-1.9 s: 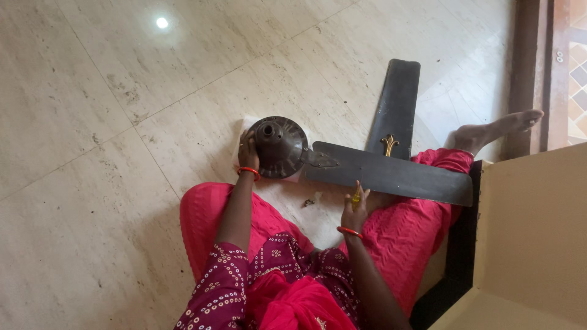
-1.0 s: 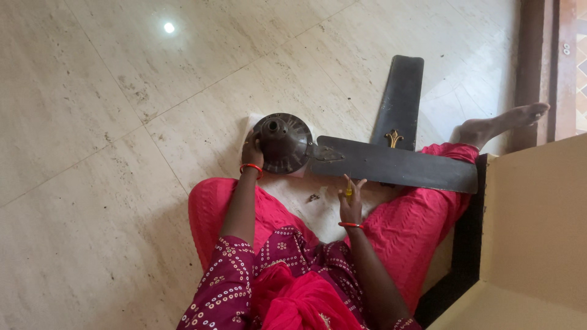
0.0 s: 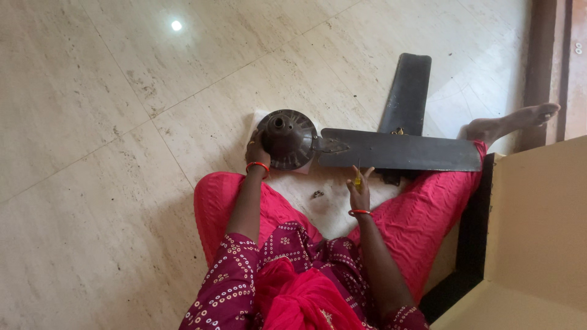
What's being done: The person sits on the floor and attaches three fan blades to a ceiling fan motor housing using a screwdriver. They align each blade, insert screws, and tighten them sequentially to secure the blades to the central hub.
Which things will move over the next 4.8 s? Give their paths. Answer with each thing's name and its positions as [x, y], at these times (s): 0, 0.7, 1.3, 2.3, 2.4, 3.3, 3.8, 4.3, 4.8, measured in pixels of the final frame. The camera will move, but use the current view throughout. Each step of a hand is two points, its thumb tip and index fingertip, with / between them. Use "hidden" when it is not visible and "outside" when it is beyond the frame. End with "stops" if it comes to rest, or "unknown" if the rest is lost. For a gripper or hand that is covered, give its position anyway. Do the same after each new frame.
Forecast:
black fan blade with gold ornament: [406, 103] [406, 103] [406, 103] [406, 103] [406, 103] [413, 97] [408, 102] [407, 109] [388, 148]
yellow-handled screwdriver: [358, 181] [341, 174] [337, 175] [342, 167] [345, 166] [403, 155] [418, 155] [400, 161] [379, 196]
left hand: [260, 148]/[261, 130] [266, 151]/[260, 135] [286, 167]/[280, 156] [311, 178]/[307, 166] [308, 177]/[308, 167] [296, 166]/[294, 162] [300, 167]/[297, 164] [303, 168]/[302, 158] [358, 219]/[358, 196]
right hand: [348, 180]/[354, 166] [333, 178]/[340, 160] [329, 179]/[334, 162] [336, 172]/[336, 164] [338, 169]/[338, 161] [396, 152]/[402, 146] [408, 159]/[418, 160] [390, 163]/[399, 149] [372, 196]/[383, 176]

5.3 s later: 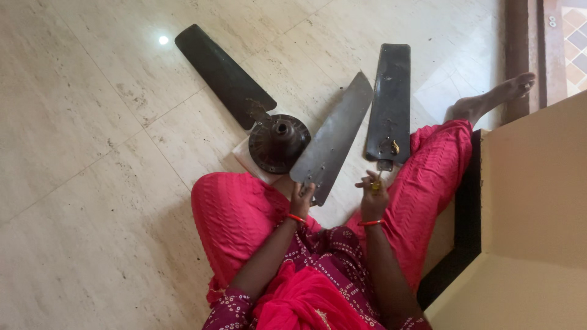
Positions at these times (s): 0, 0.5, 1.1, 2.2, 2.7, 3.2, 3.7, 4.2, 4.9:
dark round ceiling fan motor housing: [280, 143] [280, 143] [280, 143] [276, 139] [272, 130] stops
black fan blade with gold ornament: [334, 140] [352, 129] [400, 153] [392, 159] stops
yellow-handled screwdriver: [375, 184] [367, 184] [392, 187] [383, 187] [382, 186] [378, 186] [369, 195] [356, 190] [327, 138]
left hand: [312, 184]/[309, 176] [275, 167]/[281, 163] [289, 161]/[298, 157] [295, 155]/[251, 147] [289, 149]/[248, 128] [285, 157]/[248, 142] [306, 185]/[304, 176] [320, 182]/[316, 180] [304, 162]/[303, 158]
right hand: [365, 178]/[370, 171] [373, 170]/[366, 161] [384, 178]/[384, 179] [381, 175]/[383, 173] [380, 175]/[380, 174] [376, 174]/[377, 173] [376, 181]/[373, 182] [343, 185]/[346, 182] [320, 143]/[321, 138]

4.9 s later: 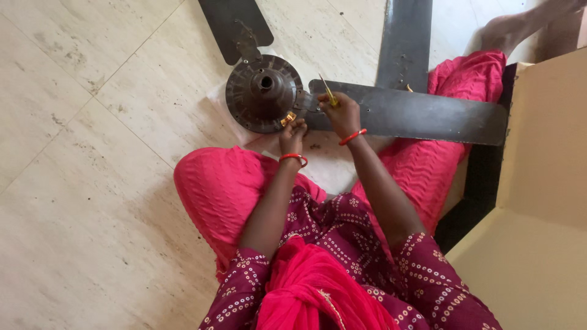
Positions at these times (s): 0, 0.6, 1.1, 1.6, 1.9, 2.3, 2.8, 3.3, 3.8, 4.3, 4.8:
dark round ceiling fan motor housing: [264, 93] [264, 93] [264, 93] [264, 93] [264, 93] [264, 93] [265, 106] [264, 102] stops
black fan blade with gold ornament: [405, 114] [407, 112] [404, 111] [404, 111] [404, 112] [409, 114] [405, 126] stops
yellow-handled screwdriver: [330, 96] [304, 82] [303, 83] [300, 82] [301, 83] [299, 88] [298, 96] stops
left hand: [305, 124]/[303, 119] [308, 124]/[307, 121] [307, 124]/[306, 120] [307, 124]/[307, 121] [308, 125]/[307, 121] [301, 124]/[304, 121] [274, 133]/[247, 107] [283, 131]/[243, 102] stops
right hand: [322, 104]/[322, 97] [308, 90]/[302, 84] [309, 89]/[305, 85] [310, 89]/[305, 86] [311, 90]/[306, 87] [307, 92]/[305, 91] [301, 101]/[301, 98] [296, 103]/[303, 94] [296, 104]/[301, 94] [296, 100]/[301, 95] [295, 98]/[300, 95]

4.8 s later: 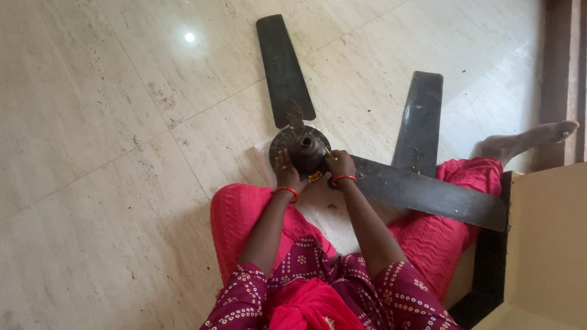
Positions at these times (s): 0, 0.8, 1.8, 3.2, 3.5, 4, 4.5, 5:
yellow-handled screwdriver: [330, 155] [338, 152] [343, 151] [339, 143] [338, 143] [337, 147] stops
right hand: [327, 156]/[331, 155] [335, 152]/[344, 148] [344, 150]/[345, 143] [341, 139]/[340, 129] [340, 137]/[340, 131] [334, 139]/[346, 139] [343, 140]/[341, 130] [345, 145]/[344, 136]

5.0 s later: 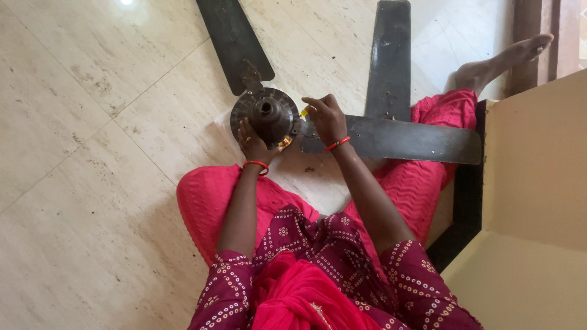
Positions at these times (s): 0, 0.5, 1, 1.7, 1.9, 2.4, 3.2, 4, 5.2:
right hand: [308, 108]/[305, 99] [298, 107]/[296, 98] [306, 107]/[299, 94] [301, 107]/[299, 99] [301, 106]/[299, 100] [297, 99]/[313, 110] [300, 107]/[300, 97] [296, 110]/[301, 105] [312, 113]/[314, 115]

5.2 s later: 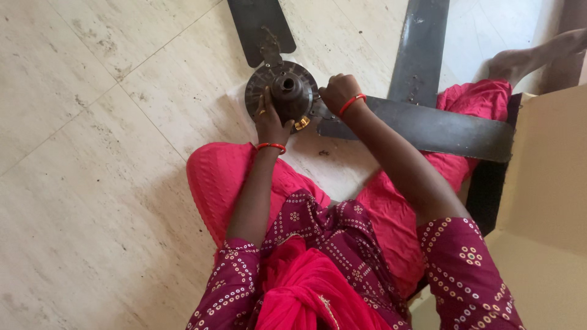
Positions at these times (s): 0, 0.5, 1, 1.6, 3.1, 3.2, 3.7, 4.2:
dark round ceiling fan motor housing: [282, 95] [283, 94] [283, 97] [287, 99] [292, 102] [292, 102] [292, 102] [299, 95]
yellow-handled screwdriver: [318, 98] [330, 112] [342, 125] [397, 156] [354, 138] [349, 129] [325, 101] [328, 101]
left hand: [292, 122]/[265, 86] [294, 123]/[265, 88] [287, 125]/[262, 91] [288, 128]/[257, 89] [333, 144]/[335, 137] [329, 137]/[331, 131] [303, 118]/[301, 114] [284, 116]/[283, 114]
right hand: [330, 95]/[332, 97] [321, 98]/[321, 100] [346, 128]/[351, 118] [389, 151]/[390, 139] [342, 141]/[336, 141] [335, 136]/[331, 135] [325, 109]/[328, 104] [324, 107]/[327, 101]

